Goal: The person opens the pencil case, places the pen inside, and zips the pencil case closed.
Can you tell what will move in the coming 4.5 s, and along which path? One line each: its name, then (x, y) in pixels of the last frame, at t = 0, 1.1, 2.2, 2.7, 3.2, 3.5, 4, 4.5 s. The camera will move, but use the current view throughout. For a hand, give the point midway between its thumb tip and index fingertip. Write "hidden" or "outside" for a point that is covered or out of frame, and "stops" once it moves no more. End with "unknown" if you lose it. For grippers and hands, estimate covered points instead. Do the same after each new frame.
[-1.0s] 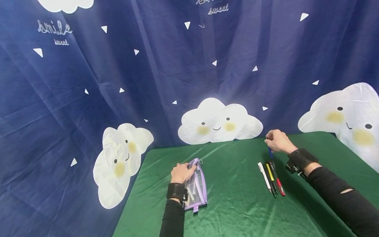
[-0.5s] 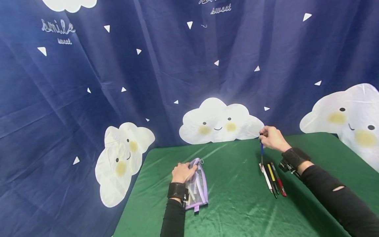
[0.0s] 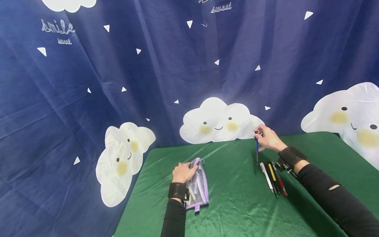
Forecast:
blue pen: (257, 148) (238, 146) (226, 153) (218, 158) (212, 162) (208, 164) (203, 168) (199, 171)
right hand: (255, 135) (240, 132) (225, 139) (217, 141) (212, 145) (209, 148) (205, 155) (200, 162)

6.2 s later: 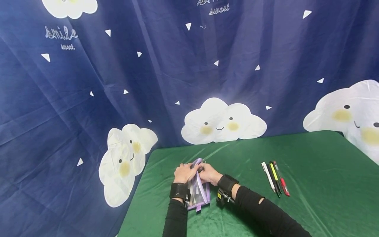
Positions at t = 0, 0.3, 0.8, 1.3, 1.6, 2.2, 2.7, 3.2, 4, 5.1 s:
right hand: (196, 175) (197, 177) (198, 189) (201, 192) (202, 186) (212, 163) (232, 148) (249, 143) (267, 147) (275, 162)

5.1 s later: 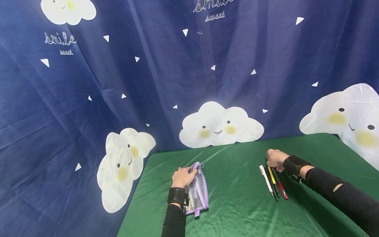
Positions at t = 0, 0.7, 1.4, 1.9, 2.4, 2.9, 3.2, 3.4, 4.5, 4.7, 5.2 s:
clear pen with red cap: (280, 182) (279, 182) (277, 174) (275, 167) (270, 157) (267, 150) (264, 146) (261, 142) (239, 136) (235, 139) (225, 143)
right hand: (272, 164) (272, 169) (271, 160) (269, 152) (265, 141) (263, 133) (263, 129) (262, 125) (245, 122) (241, 125) (232, 130)

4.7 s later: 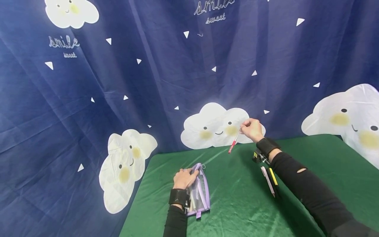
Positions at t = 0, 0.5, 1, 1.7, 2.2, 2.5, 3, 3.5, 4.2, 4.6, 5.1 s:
clear pen with red cap: (236, 140) (226, 144) (218, 151) (210, 160) (205, 166) (202, 170) (199, 172) (198, 175) (195, 178) hidden hidden
right hand: (242, 126) (233, 131) (225, 139) (216, 147) (210, 153) (207, 157) (202, 164) (201, 169) (198, 170) (198, 173) (195, 180)

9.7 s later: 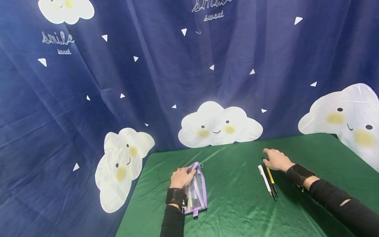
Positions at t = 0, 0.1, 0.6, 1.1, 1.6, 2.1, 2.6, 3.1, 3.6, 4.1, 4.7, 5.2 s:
yellow and black pen: (272, 181) (272, 181) (272, 181) (274, 181) (278, 175) (272, 162) (263, 159) (255, 157) (250, 158) (244, 155) (228, 154) (218, 156)
right hand: (264, 158) (265, 160) (268, 166) (273, 169) (273, 162) (269, 149) (260, 145) (253, 143) (247, 144) (243, 142) (227, 140) (219, 143)

